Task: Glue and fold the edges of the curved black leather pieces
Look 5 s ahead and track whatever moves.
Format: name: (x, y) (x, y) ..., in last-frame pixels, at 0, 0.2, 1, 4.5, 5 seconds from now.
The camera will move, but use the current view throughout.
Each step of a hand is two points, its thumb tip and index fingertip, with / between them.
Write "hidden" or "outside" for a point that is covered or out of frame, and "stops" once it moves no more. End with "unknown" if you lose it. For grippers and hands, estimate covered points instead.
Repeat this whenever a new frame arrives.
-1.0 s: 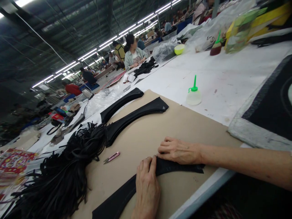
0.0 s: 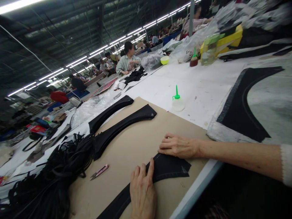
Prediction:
curved black leather piece: (146, 175) (147, 172) (147, 174) outside (127, 193)
left hand: (145, 176)/(152, 158) (146, 177)/(154, 158) (147, 176)/(154, 158) outside outside
right hand: (165, 153)/(161, 153) (169, 149)/(163, 151) (171, 152)/(162, 153) unknown

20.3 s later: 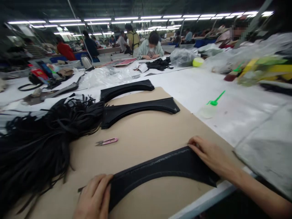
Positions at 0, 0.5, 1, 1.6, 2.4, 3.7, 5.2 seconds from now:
curved black leather piece: (155, 167) (144, 173) (138, 176) (138, 176) (132, 177) (141, 173) hidden
left hand: (109, 189)/(113, 177) (128, 191)/(134, 175) (129, 189)/(133, 175) (128, 191)/(133, 175) (121, 189)/(125, 173) (132, 183)/(133, 170) unknown
right hand: (191, 145)/(190, 147) (158, 161)/(155, 162) (138, 166)/(139, 171) (137, 167)/(139, 173) (137, 168)/(138, 174) (158, 165)/(145, 166) unknown

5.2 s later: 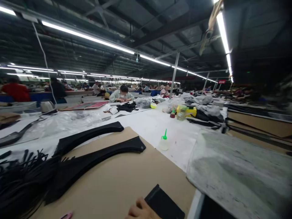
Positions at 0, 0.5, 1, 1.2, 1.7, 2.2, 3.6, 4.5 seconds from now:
curved black leather piece: hidden (158, 211) outside outside outside outside outside outside

